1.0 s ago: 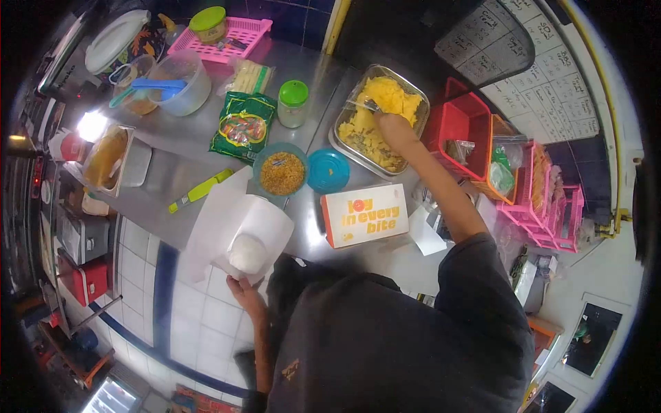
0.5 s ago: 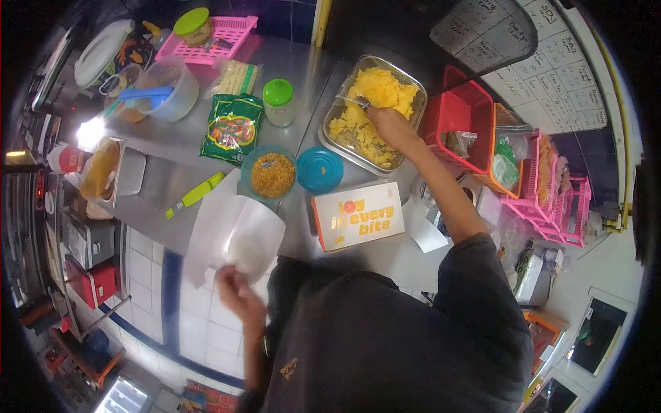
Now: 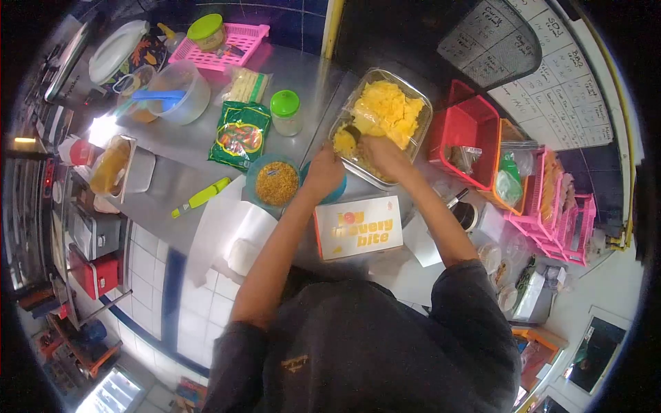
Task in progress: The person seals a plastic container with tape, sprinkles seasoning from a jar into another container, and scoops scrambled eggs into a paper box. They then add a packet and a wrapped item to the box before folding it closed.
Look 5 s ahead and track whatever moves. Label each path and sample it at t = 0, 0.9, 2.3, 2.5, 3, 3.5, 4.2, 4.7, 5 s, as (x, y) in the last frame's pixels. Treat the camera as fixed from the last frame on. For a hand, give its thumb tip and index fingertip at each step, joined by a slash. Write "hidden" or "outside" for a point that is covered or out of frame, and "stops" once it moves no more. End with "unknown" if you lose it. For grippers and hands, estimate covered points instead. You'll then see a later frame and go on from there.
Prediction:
white and yellow paper meal box: (232, 240) (232, 240) (232, 240) (232, 240) (232, 240) (232, 240) (219, 259) (209, 264) (211, 260)
black serving scoop: (353, 135) (367, 150) (280, 223) (288, 219) (355, 145) (360, 143) (368, 140) stops
small clear sauce packet: (465, 158) (465, 158) (465, 158) (465, 158) (465, 158) (379, 196) (225, 261) (239, 264) (239, 264)
left hand: (335, 154)/(330, 142) (285, 201)/(296, 189) (221, 286)/(226, 280) (224, 284)/(227, 278) (227, 280)/(227, 273) (233, 275)/(230, 269) (191, 267)/(193, 265) (174, 243)/(169, 229) (176, 232)/(183, 222)
right hand: (364, 143)/(365, 143) (371, 155)/(370, 166) (285, 252)/(275, 232) (286, 253)/(278, 240) (370, 164)/(370, 154) (472, 145)/(478, 145) (240, 252)/(244, 244) (246, 240)/(248, 230) (238, 233)/(235, 226)

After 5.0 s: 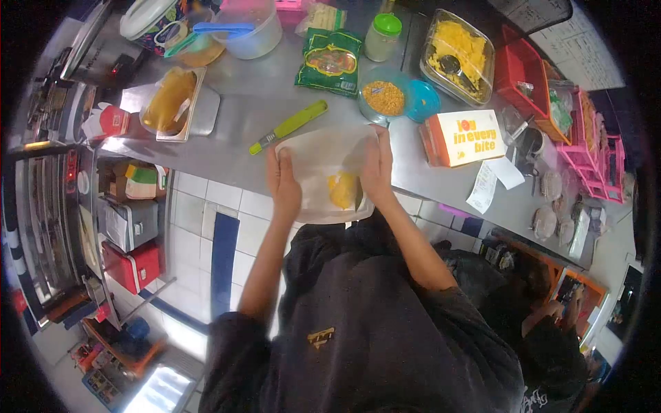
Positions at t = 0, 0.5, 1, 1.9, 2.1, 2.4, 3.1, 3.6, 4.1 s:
white and yellow paper meal box: (329, 178) (330, 183) (344, 172) (343, 170) (343, 172) (347, 167) (346, 183) (340, 181) (355, 183)
left hand: (282, 146)/(288, 137) (292, 136)/(296, 134) (297, 135)/(299, 131) (300, 139)/(309, 139) (301, 152)/(311, 149) (308, 178)/(316, 171) (299, 178)/(300, 166) (303, 179)/(305, 172) (332, 206)/(349, 165)
right hand: (370, 136)/(363, 131) (372, 128)/(365, 127) (394, 143)/(394, 133) (386, 160)/(390, 162) (394, 169)/(395, 165) (394, 155)/(392, 144) (396, 169)/(389, 162) (379, 174)/(377, 174) (383, 199)/(384, 200)

